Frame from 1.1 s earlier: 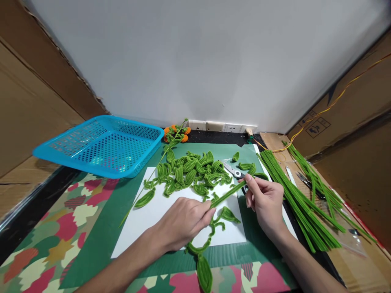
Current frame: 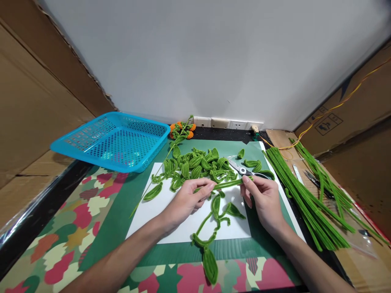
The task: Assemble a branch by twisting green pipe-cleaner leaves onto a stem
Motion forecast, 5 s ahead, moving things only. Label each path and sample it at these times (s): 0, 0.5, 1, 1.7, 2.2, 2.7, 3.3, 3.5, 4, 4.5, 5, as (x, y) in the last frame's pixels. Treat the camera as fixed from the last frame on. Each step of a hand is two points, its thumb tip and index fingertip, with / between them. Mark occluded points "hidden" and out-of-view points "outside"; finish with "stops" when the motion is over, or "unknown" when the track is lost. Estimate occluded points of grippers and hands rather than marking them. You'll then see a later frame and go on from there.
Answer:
folded green pipe-cleaner leaf with long ends: (219, 186) (214, 181) (215, 183) (216, 185) (214, 184) (216, 188) (219, 194) (220, 197) (221, 198) (220, 199) (218, 203)
left hand: (217, 183)/(215, 192) (212, 179)/(211, 181) (212, 180)/(212, 181) (216, 182)/(216, 187) (215, 181)/(214, 191) (217, 185)/(213, 198) (222, 192)/(218, 204) (222, 195)/(220, 205) (224, 200)/(222, 207) (222, 201)/(221, 207) (219, 205)/(218, 217)
right hand: (242, 177)/(244, 198) (238, 182)/(236, 196) (237, 185)/(235, 199) (238, 184)/(237, 199) (239, 186)/(234, 180) (243, 188)/(238, 189) (226, 204)/(221, 204) (229, 205)/(223, 207) (231, 205)/(226, 208) stops

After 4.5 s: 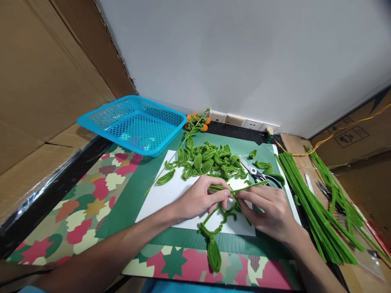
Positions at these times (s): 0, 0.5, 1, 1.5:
folded green pipe-cleaner leaf with long ends: (231, 192) (229, 195) (230, 205) (231, 203)
left hand: (233, 194)/(231, 200) (232, 198)/(228, 209) (230, 210)/(226, 221) (231, 206)/(230, 217)
right hand: (244, 198)/(238, 201) (242, 199)/(237, 200) (237, 210)/(238, 210) (233, 204)/(239, 207)

